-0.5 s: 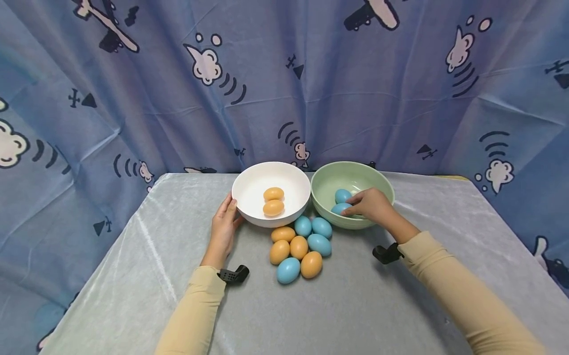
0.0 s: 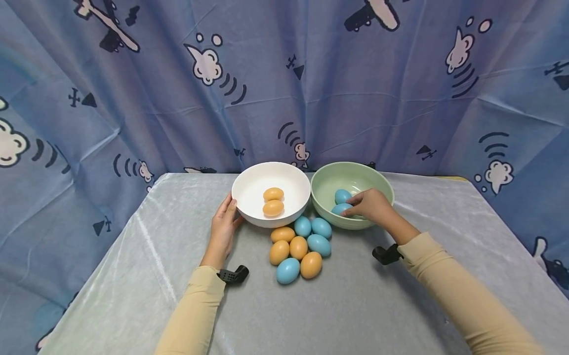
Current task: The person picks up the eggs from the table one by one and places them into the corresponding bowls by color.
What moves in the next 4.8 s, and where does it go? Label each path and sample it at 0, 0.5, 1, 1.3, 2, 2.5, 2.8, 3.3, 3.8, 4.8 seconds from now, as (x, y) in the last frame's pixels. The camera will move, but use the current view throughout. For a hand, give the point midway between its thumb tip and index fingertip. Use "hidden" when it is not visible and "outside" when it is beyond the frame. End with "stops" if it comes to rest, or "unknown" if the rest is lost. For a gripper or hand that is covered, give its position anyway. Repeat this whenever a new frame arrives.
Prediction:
right hand: (353, 209) (353, 205) (354, 201) (353, 207) (342, 237) (338, 255) (337, 260) (333, 263) (329, 260) (322, 265)

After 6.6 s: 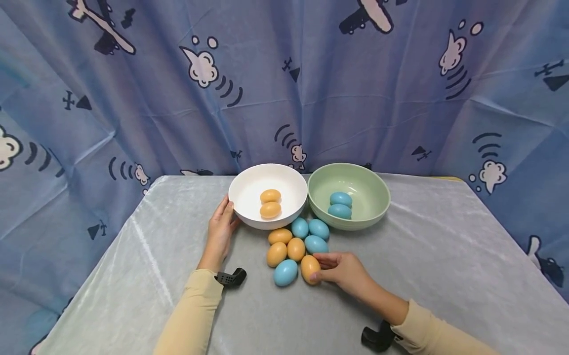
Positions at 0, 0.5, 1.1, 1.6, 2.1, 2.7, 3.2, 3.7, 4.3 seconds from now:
orange egg: (310, 269) (313, 254) (307, 226) (300, 214) (292, 199) (282, 194) (281, 197) (279, 201) (279, 203)
right hand: (320, 266) (323, 248) (316, 221) (310, 209) (301, 195) (290, 191) (289, 195) (287, 200) (287, 200)

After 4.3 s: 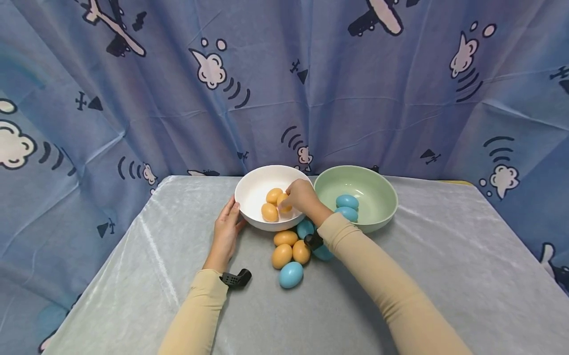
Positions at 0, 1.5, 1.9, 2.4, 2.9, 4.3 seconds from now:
right hand: (293, 202) (326, 219) (338, 233) (343, 242) (345, 247) (337, 249)

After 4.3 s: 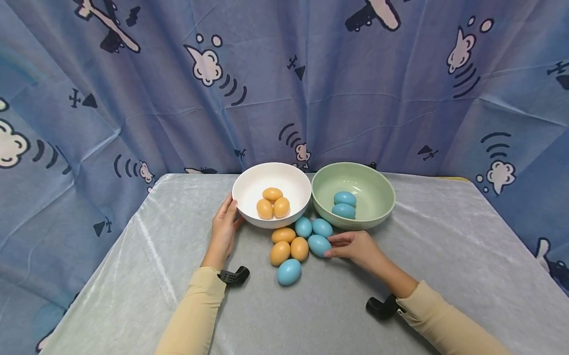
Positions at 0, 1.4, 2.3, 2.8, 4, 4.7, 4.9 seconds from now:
blue egg: (320, 246) (319, 245) (326, 235) (328, 220) (331, 196) stops
right hand: (335, 246) (331, 245) (339, 233) (343, 217) (345, 194) stops

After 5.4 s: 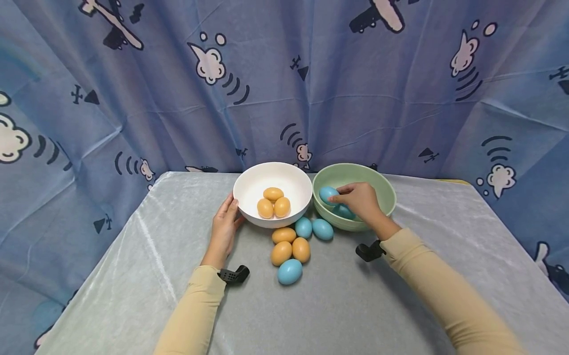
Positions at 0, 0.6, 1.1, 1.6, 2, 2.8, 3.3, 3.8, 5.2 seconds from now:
right hand: (341, 195) (341, 197) (341, 199) (343, 196) (346, 213) (344, 237) (344, 240) (341, 238) (336, 235)

